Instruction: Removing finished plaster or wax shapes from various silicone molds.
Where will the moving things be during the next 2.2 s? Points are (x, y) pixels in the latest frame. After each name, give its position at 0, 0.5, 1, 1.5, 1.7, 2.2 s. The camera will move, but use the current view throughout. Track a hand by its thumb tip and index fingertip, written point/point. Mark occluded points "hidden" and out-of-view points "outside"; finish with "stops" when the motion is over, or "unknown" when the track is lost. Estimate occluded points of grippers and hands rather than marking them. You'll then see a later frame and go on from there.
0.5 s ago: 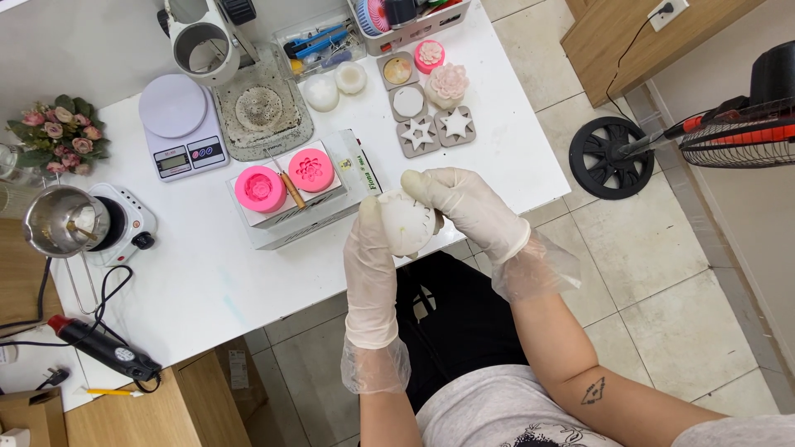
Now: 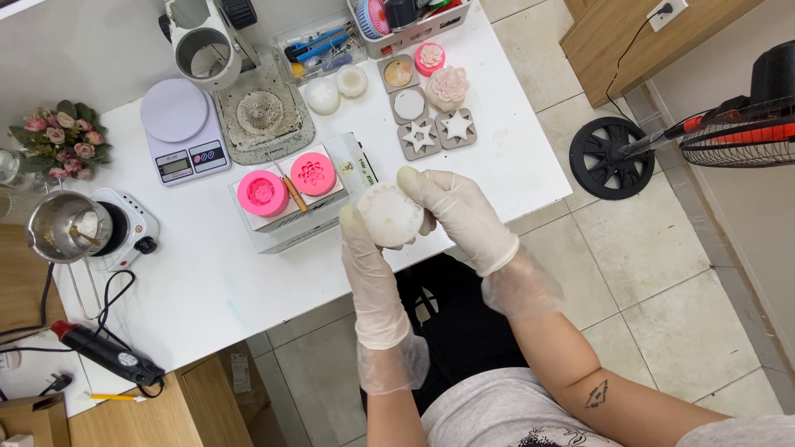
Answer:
round white silicone mold with casting: (390, 215) (384, 235) (378, 237) (364, 226) stops
left hand: (346, 213)/(396, 197) (337, 220)/(380, 207) (323, 217)/(379, 210) (300, 226)/(354, 203) (306, 220)/(362, 202) (301, 219)/(362, 208)
right hand: (404, 180)/(404, 213) (392, 193)/(388, 222) (387, 189)/(387, 228) (396, 170)/(398, 219) (373, 195)/(378, 221) (379, 189)/(374, 225)

